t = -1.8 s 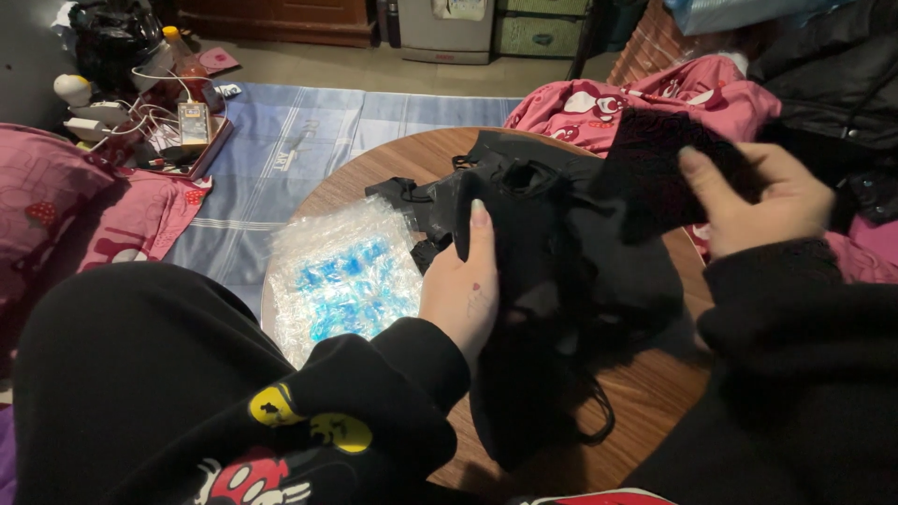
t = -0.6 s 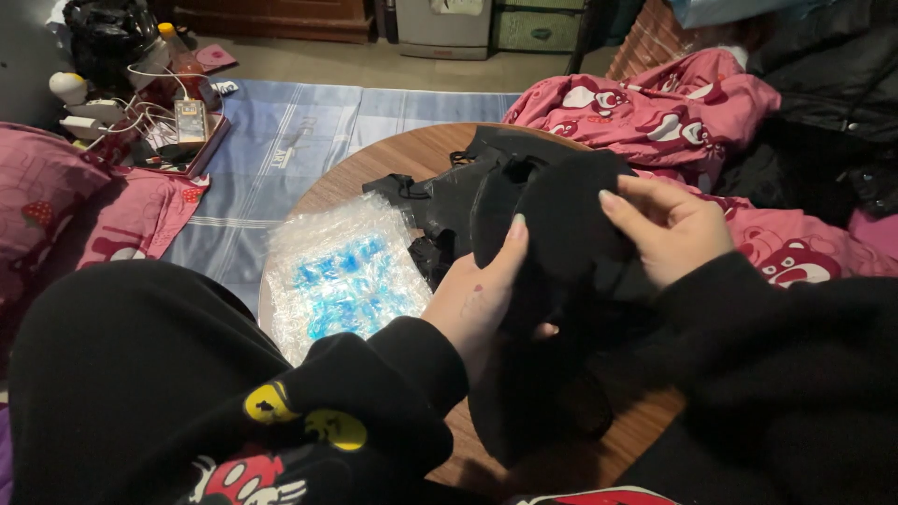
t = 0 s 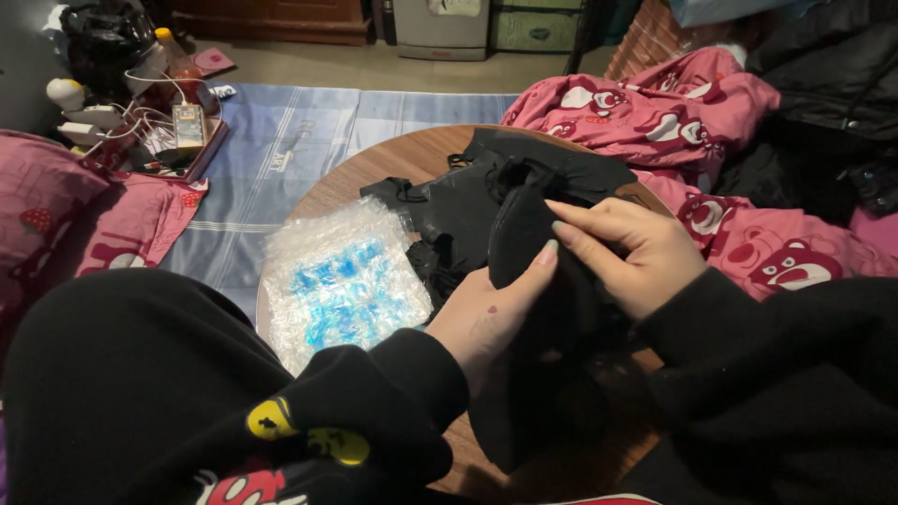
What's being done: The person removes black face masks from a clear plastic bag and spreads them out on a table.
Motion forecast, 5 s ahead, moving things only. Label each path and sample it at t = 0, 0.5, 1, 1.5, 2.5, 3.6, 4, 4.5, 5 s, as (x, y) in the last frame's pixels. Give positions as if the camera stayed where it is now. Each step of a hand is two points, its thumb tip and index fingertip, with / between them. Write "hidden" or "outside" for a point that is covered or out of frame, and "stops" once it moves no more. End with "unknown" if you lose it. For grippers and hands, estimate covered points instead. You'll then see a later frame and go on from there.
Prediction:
stack of black face masks: (540, 267) (538, 264) (541, 256) (537, 258) (536, 260) (531, 259) (503, 249) (509, 253) (508, 256)
black face mask: hidden hidden hidden hidden hidden hidden (626, 257) (625, 256) (632, 206)
left hand: (575, 246)/(556, 277) (554, 259)/(555, 296) (534, 285)/(524, 284) (534, 289)/(523, 288) (531, 292)/(524, 287) (527, 255)/(523, 287) (498, 224)/(512, 269) (503, 225)/(519, 271) (487, 220)/(510, 261)
right hand: (563, 230)/(551, 205) (558, 237)/(551, 214) (512, 252)/(529, 203) (515, 261)/(525, 206) (513, 269)/(520, 212) (549, 256)/(543, 216) (639, 264)/(656, 229) (637, 285)/(666, 242) (676, 190)/(680, 185)

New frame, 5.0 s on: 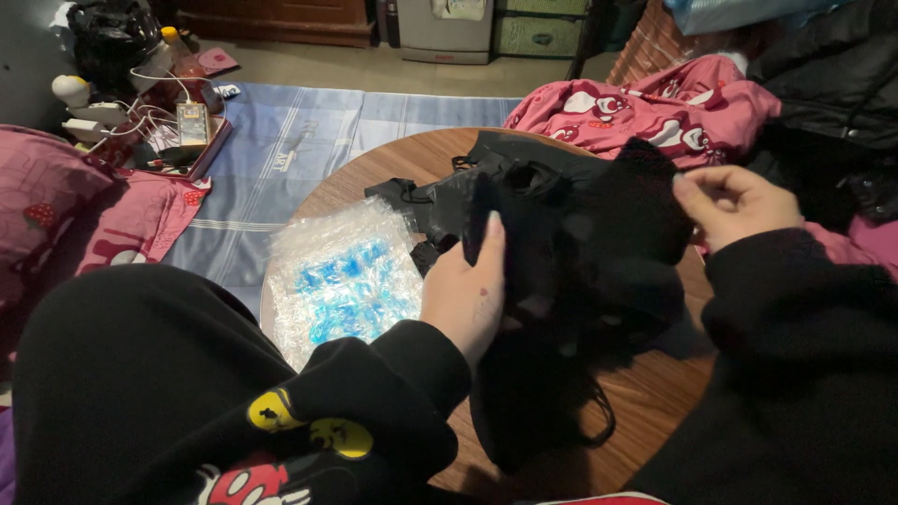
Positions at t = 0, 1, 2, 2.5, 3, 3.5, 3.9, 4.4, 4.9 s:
stack of black face masks: (511, 255) (511, 254) (548, 268) (534, 266) (533, 258) (513, 258) (516, 254) (522, 255) (524, 256)
black face mask: (634, 208) (582, 227) hidden hidden hidden hidden hidden hidden hidden
left hand: (491, 219)/(513, 260) (492, 212)/(543, 247) (588, 259)/(574, 294) (562, 284)/(552, 318) (532, 233)/(534, 278) (487, 211)/(521, 249) (497, 213)/(529, 258) (501, 215)/(524, 252) (504, 218)/(532, 257)
right hand: (678, 192)/(682, 187) (629, 208)/(625, 198) (568, 230)/(557, 209) (532, 263)/(517, 215) (568, 278)/(563, 190) (640, 264)/(669, 236) (643, 282)/(674, 245) stops

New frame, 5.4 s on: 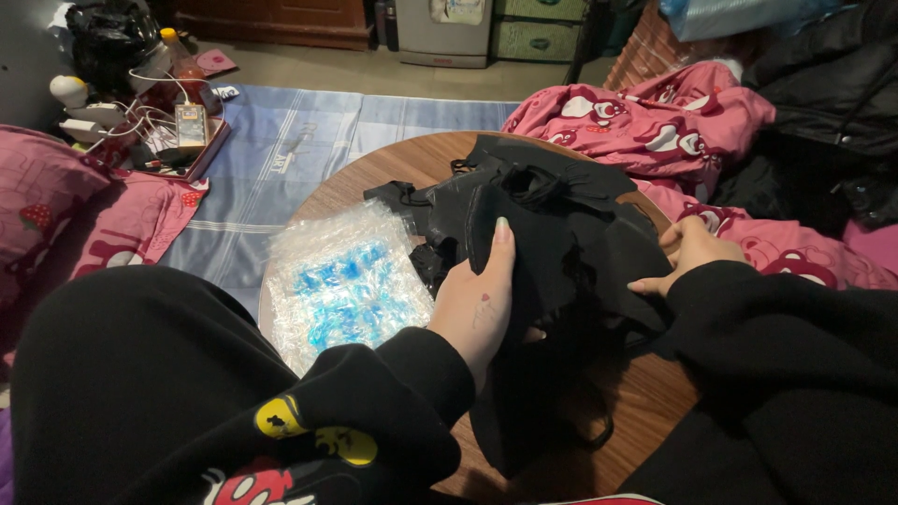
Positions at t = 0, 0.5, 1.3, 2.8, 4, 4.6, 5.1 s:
stack of black face masks: (522, 260) (507, 255) (529, 260) (544, 267) (545, 258) stops
black face mask: (626, 260) (614, 225) (599, 281) hidden hidden hidden hidden
left hand: (503, 220)/(520, 253) (481, 211)/(511, 255) (539, 239)/(551, 277) (581, 255)/(564, 290) (556, 285)/(546, 298) (548, 288)/(537, 294) (546, 289)/(538, 292)
right hand: (638, 289)/(673, 245) (656, 222)/(677, 211) (606, 249)/(604, 240) (556, 244)/(550, 208) (516, 252)/(537, 201) (522, 258)/(530, 206) (527, 261)/(534, 207)

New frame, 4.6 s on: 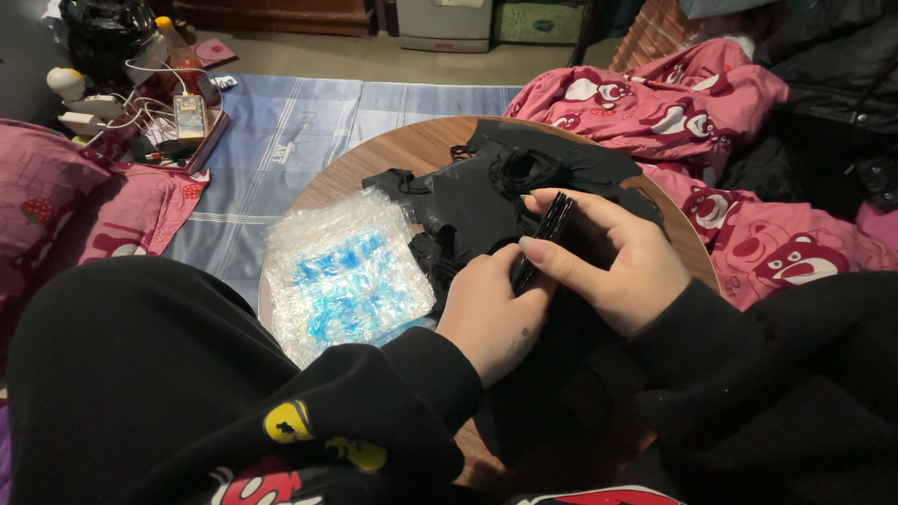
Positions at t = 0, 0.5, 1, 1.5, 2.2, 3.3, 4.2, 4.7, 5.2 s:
stack of black face masks: (544, 245) (544, 246) (545, 247) (545, 247) (505, 240) (511, 244) (520, 241) (511, 237) (538, 255)
black face mask: hidden hidden hidden hidden (632, 252) (637, 222) (593, 259) (588, 212) (580, 241)
left hand: (551, 278)/(540, 284) (549, 279)/(541, 282) (546, 280)/(538, 275) (545, 284)/(540, 274) (494, 210)/(515, 246) (504, 211)/(527, 255) (526, 221)/(542, 255) (519, 205)/(560, 239) (558, 232)/(588, 263)
right hand: (524, 248)/(533, 194) (530, 251)/(537, 195) (531, 251)/(535, 195) (531, 252)/(533, 194) (649, 273)/(669, 233) (682, 209)/(693, 195) (617, 232)/(609, 213) (640, 181)/(643, 168) (592, 206)/(589, 183)

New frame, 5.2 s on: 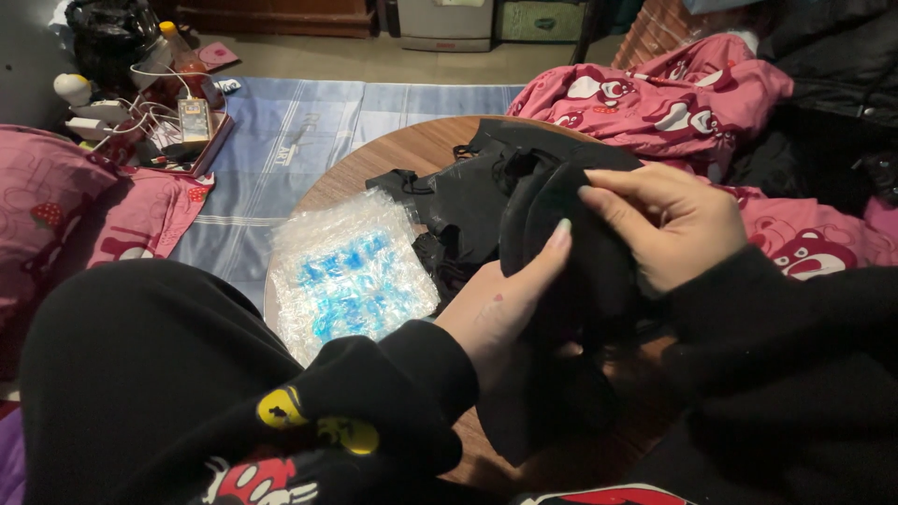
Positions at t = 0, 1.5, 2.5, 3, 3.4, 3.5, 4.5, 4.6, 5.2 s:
black face mask: hidden hidden (639, 237) (626, 206) (687, 159) (614, 204) hidden hidden hidden
left hand: (559, 228)/(590, 260) (570, 269)/(562, 302) (516, 211)/(537, 251) (517, 207)/(537, 244) (516, 205)/(560, 242) (524, 206)/(571, 241) (568, 247)/(584, 269) (566, 252)/(581, 274) (564, 281)/(553, 305)
right hand: (593, 202)/(590, 180) (546, 261)/(527, 215) (651, 275)/(693, 231) (678, 201)/(696, 194) (730, 128)/(741, 109) (654, 170)/(661, 137) (577, 232)/(564, 198) (576, 233)/(563, 203) (542, 256)/(529, 217)

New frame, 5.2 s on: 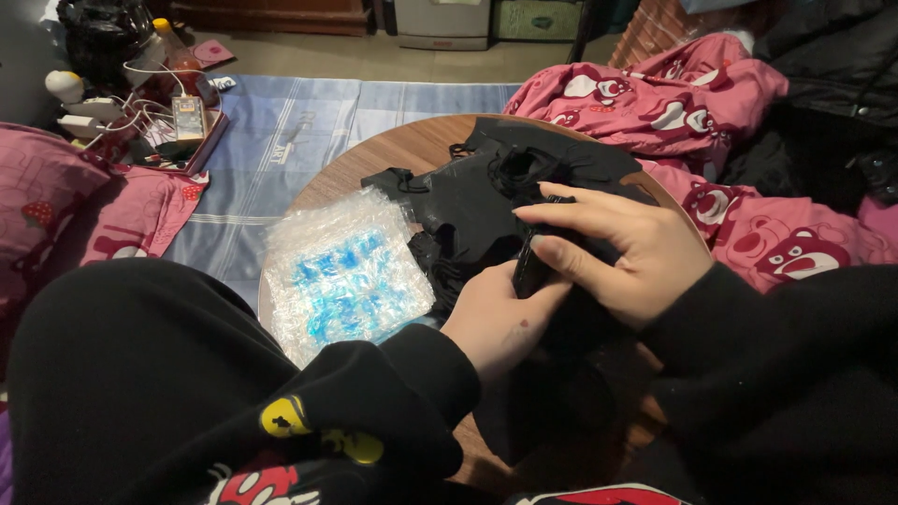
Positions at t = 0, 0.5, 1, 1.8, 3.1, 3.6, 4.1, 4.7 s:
stack of black face masks: (539, 260) (544, 253) (535, 238) (586, 216) (516, 282) (597, 190) (591, 249) (534, 282)
clear plastic bag: hidden hidden (346, 269) (357, 261) (463, 181) (521, 183) (498, 204) (516, 132)
left hand: (563, 281)/(552, 304) (555, 244)/(559, 287) (514, 201)/(529, 235) (427, 261)/(394, 260) (489, 229)/(490, 211) (499, 210)/(502, 268) (414, 158)/(455, 174) (485, 217)/(503, 183)
right hand: (542, 256)/(528, 217) (568, 249)/(559, 174) (621, 259)/(607, 211) (612, 198)/(618, 199) (547, 255)/(531, 241) (630, 170)/(611, 172) (632, 216)/(602, 214) (584, 275)/(562, 246)

